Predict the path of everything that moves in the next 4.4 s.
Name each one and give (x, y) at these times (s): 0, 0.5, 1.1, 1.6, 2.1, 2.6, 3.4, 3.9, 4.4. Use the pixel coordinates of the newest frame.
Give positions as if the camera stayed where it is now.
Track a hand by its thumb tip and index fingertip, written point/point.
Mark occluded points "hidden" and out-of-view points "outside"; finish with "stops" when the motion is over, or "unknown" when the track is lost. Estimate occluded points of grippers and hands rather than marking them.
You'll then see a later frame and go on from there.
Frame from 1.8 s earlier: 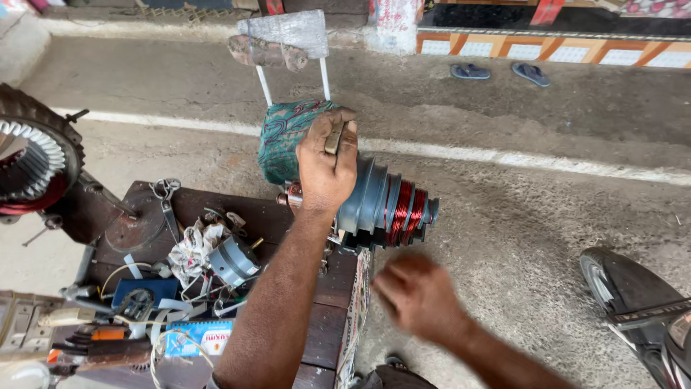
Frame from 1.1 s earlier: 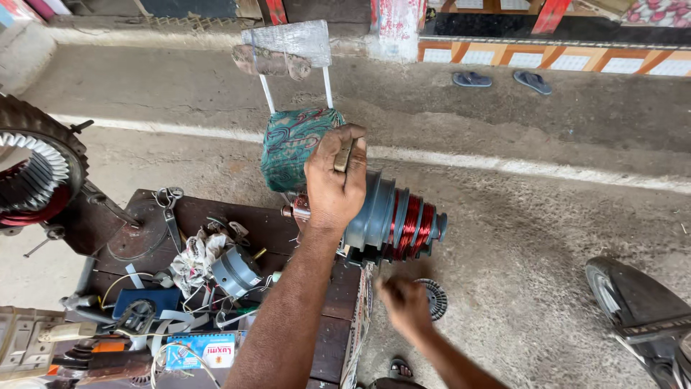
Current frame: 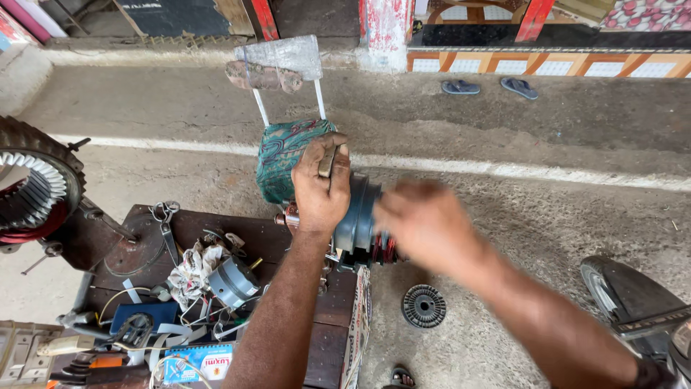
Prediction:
red enamelled copper wire: (383, 242) (388, 229) (389, 226) stops
right hand: (393, 227)/(395, 218) (378, 281)/(381, 293) (392, 189)/(399, 192) (376, 265)/(393, 265) (382, 242)/(379, 249) (386, 178)/(399, 171) (395, 183)/(403, 180) (368, 301)/(370, 307) (394, 193)/(393, 195)

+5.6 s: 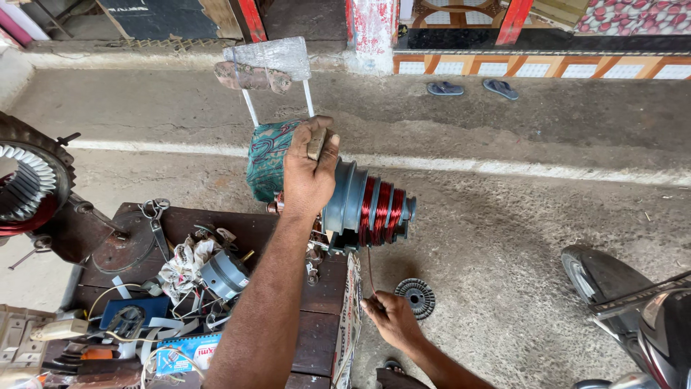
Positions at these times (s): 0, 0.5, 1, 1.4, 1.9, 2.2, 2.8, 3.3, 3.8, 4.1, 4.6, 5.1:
red enamelled copper wire: (368, 214) (369, 209) (363, 205) (352, 208) (348, 208) (351, 206) (366, 209) (364, 209) (358, 219) (353, 219) (352, 215) (363, 215)
left hand: (336, 138)/(331, 122) (367, 247)/(365, 241) (375, 241)/(364, 234) (367, 239)/(356, 233) (362, 240)/(353, 238) (365, 242)/(355, 236) (373, 242)/(368, 243) (374, 242)/(366, 241) (371, 242)/(359, 238) (369, 244)/(355, 244) (371, 249)/(348, 254) (345, 257)/(338, 243)
right hand: (358, 299)/(368, 311) (359, 300)/(367, 308) (370, 312)/(376, 309) (376, 315)/(382, 311) (384, 241)/(384, 247) (399, 221)/(398, 227) (396, 190)/(387, 172) (384, 211)/(376, 201) (356, 211)/(359, 199) (353, 205)/(355, 195) (351, 195)/(358, 182) (362, 188)/(364, 193)

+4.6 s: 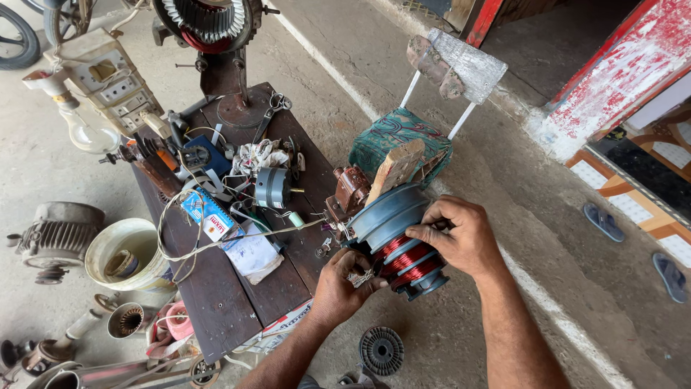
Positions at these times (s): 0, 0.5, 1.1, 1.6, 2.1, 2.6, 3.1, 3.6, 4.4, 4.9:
red enamelled copper wire: (397, 246) (409, 254) (422, 264) (422, 261) (425, 263) (425, 265) (417, 257) (419, 263) (418, 264) (414, 257)
left hand: (386, 286)/(366, 271) (360, 270)/(367, 255) (362, 270)/(377, 265) stops
right hand: (412, 232)/(429, 227) (432, 234)/(430, 239) (385, 283)/(375, 290) (375, 297)/(385, 315) (469, 233)/(475, 242) (380, 297)/(374, 310) (450, 235)/(468, 245) (359, 294)/(358, 301) (445, 250)/(443, 259) (328, 311)/(328, 329)

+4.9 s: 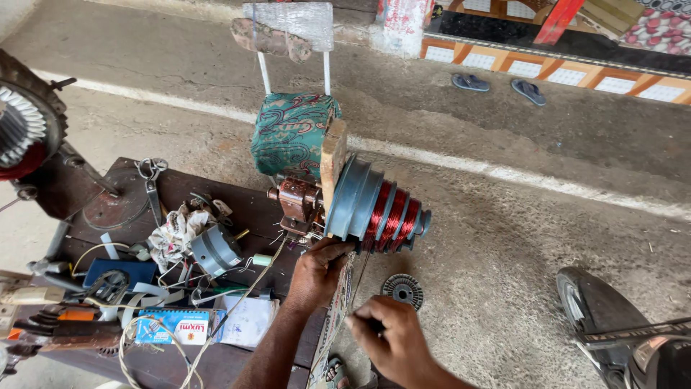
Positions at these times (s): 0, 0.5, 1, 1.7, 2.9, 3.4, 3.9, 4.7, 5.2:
right hand: (349, 314)/(360, 327) (392, 200)/(392, 204) (360, 256)/(378, 251) (357, 279)/(359, 292) (398, 164)/(411, 167) (348, 288)/(359, 296) (388, 197)/(392, 201) (398, 175)/(408, 182) (368, 255)/(370, 253)

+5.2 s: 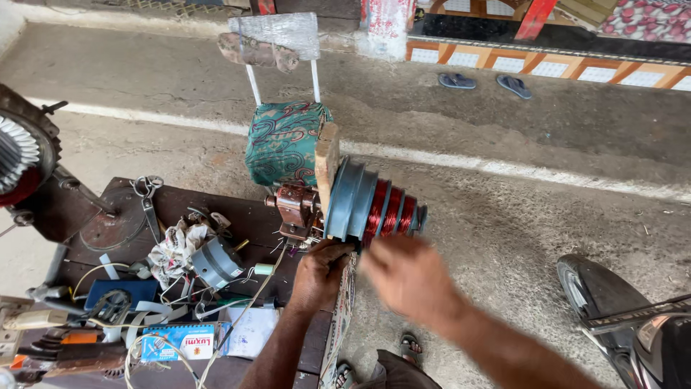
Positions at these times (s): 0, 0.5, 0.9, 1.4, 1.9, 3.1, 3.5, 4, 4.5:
right hand: (368, 257)/(370, 255) (381, 242)/(379, 246) (385, 220)/(382, 210) (366, 268)/(371, 276) (391, 175)/(403, 176) (392, 181)/(414, 174) (390, 179)/(399, 184) (350, 288)/(359, 293) (385, 208)/(386, 202)

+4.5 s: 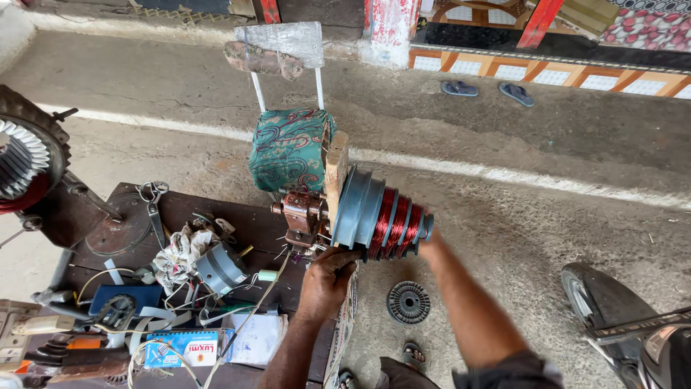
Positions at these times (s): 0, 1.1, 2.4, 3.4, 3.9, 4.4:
red enamelled copper wire: (384, 221) (386, 221) (379, 234) (376, 248) (384, 224) (380, 237)
right hand: (390, 216)/(391, 210) (369, 271)/(371, 286) (395, 219)/(390, 208) (376, 229)/(385, 219) (387, 228)/(384, 229) (388, 219)/(390, 212)

